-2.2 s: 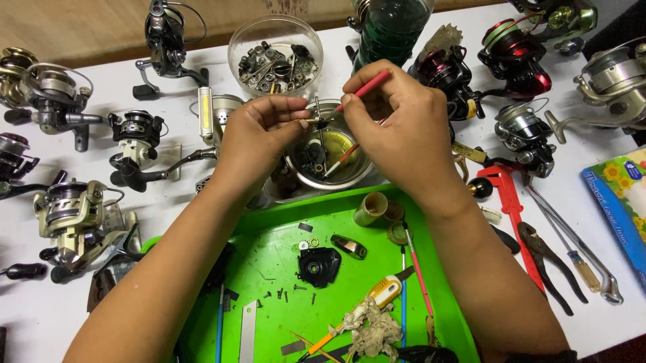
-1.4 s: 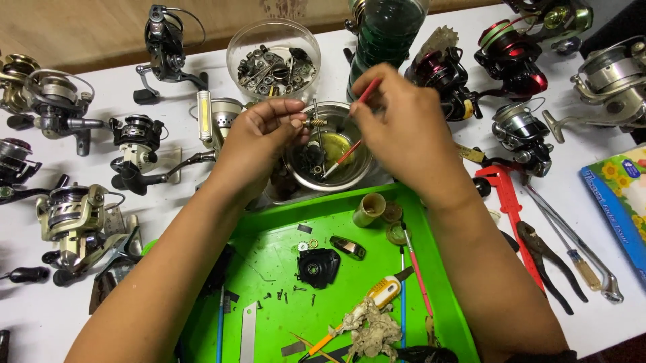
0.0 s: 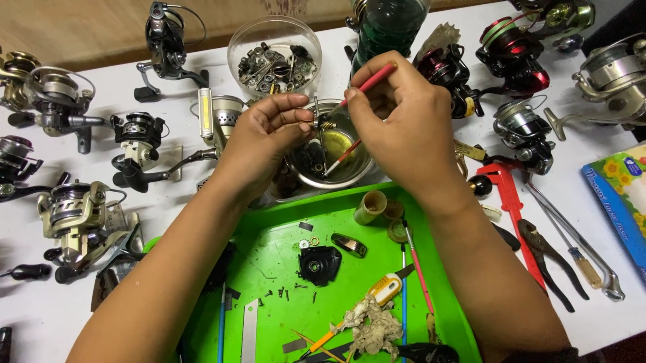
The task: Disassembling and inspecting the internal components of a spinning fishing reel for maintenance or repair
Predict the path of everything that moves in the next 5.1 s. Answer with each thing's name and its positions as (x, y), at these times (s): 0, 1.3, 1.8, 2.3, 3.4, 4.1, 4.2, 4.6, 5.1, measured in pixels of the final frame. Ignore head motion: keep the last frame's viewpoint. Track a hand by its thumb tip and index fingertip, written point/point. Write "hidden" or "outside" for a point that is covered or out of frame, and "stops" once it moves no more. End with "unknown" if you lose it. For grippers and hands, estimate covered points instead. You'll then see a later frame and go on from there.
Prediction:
pink-red handled paintbrush: (356, 93) (359, 94) (358, 99) (366, 114) (327, 133) stops
brass pinion gear with bearing: (322, 125) (317, 123) (317, 122) (309, 116) (322, 121) (318, 121) (319, 121) (322, 124) (327, 127)
left hand: (308, 129)/(307, 103) (309, 114)/(307, 110) (307, 117)/(305, 108) (307, 117)/(310, 95) (320, 120)/(321, 117) (309, 124)/(312, 119) (310, 125)/(315, 121) (311, 127)/(319, 125) (314, 126)/(324, 114)
right hand: (352, 93)/(355, 90) (357, 93)/(359, 91) (357, 102)/(353, 101) (377, 109)/(373, 84) (345, 147)/(326, 111) (352, 139)/(336, 134) (347, 136)/(330, 117) (343, 139)/(326, 122) (329, 135)/(328, 123)

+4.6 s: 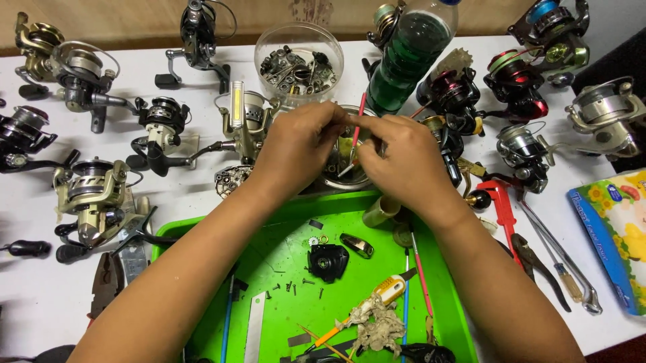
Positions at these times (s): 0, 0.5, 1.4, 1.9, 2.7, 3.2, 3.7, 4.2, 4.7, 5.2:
brass pinion gear with bearing: (348, 127) (351, 130) (356, 123) (360, 124) (361, 118) (361, 114) (357, 105) (355, 92) (333, 71) (307, 57)
crumpled dirty tissue: (378, 325) (378, 325) (378, 325) (378, 325) (378, 325) (378, 325) (378, 325) (372, 333) (345, 110) (332, 60)
left hand: (336, 128)/(345, 127) (340, 128)/(352, 117) (344, 139)/(349, 130) (345, 141)/(347, 130) (328, 136)/(333, 103) (346, 139)/(356, 117) (354, 121)/(358, 117) (350, 113)/(355, 114) (334, 96)/(339, 99) (315, 81)/(319, 82)
right hand: (365, 142)/(350, 126) (351, 139)/(350, 127) (370, 117)/(364, 112) (375, 124)/(368, 116) (359, 125)/(359, 122) (372, 109)/(378, 106) unknown

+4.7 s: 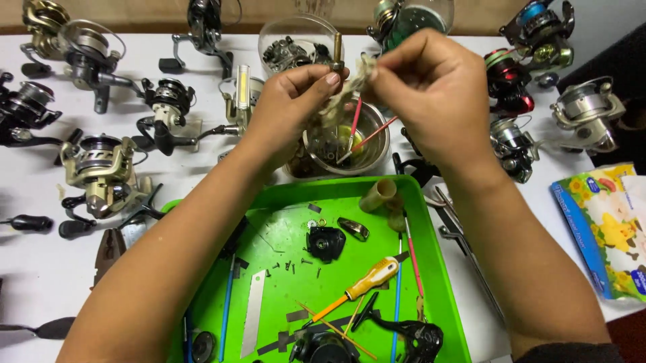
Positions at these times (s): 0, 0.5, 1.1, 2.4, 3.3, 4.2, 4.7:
brass pinion gear with bearing: (337, 56) (312, 42) (303, 27) (292, 24) (295, 26) (308, 33) (319, 28)
crumpled dirty tissue: (348, 91) (338, 43) (312, 68) (304, 59) (306, 64) (319, 73) (320, 63)
left hand: (337, 80)/(342, 84) (320, 66)/(323, 67) (308, 51)/(315, 40) (298, 48)/(298, 39) (300, 47)/(298, 38) (315, 52)/(316, 44) (320, 48)/(319, 36)
right hand: (365, 73)/(378, 72) (358, 1)/(368, 5) (320, 60)/(317, 57) (351, 124)/(347, 123) (334, 119)/(350, 123) (333, 71)/(320, 52) (326, 47)/(331, 28)

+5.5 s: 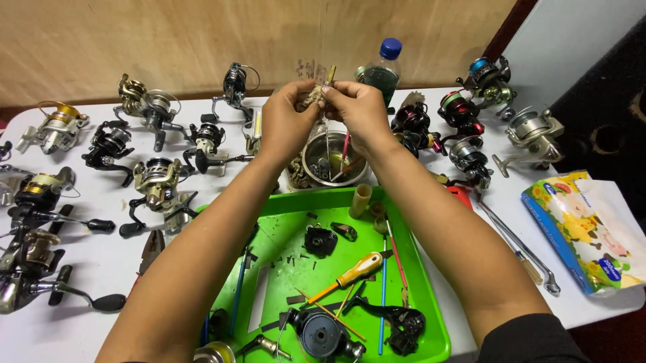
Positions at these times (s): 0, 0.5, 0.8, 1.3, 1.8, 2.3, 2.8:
brass pinion gear with bearing: (329, 81) (324, 92) (325, 82) (327, 49) (326, 67) (325, 76) (316, 80)
crumpled dirty tissue: (314, 98) (316, 109) (317, 97) (317, 68) (319, 79) (320, 87) (329, 94)
left hand: (320, 105)/(316, 83) (313, 126)/(308, 90) (313, 113)/(308, 79) (318, 78)/(319, 43) (323, 81)/(323, 61) (323, 89)/(324, 80) (323, 85)/(327, 81)
right hand: (318, 90)/(321, 87) (316, 102)/(320, 94) (314, 94)/(319, 84) (319, 62)/(324, 51) (325, 79)/(324, 67) (328, 92)/(325, 81) (333, 96)/(335, 82)

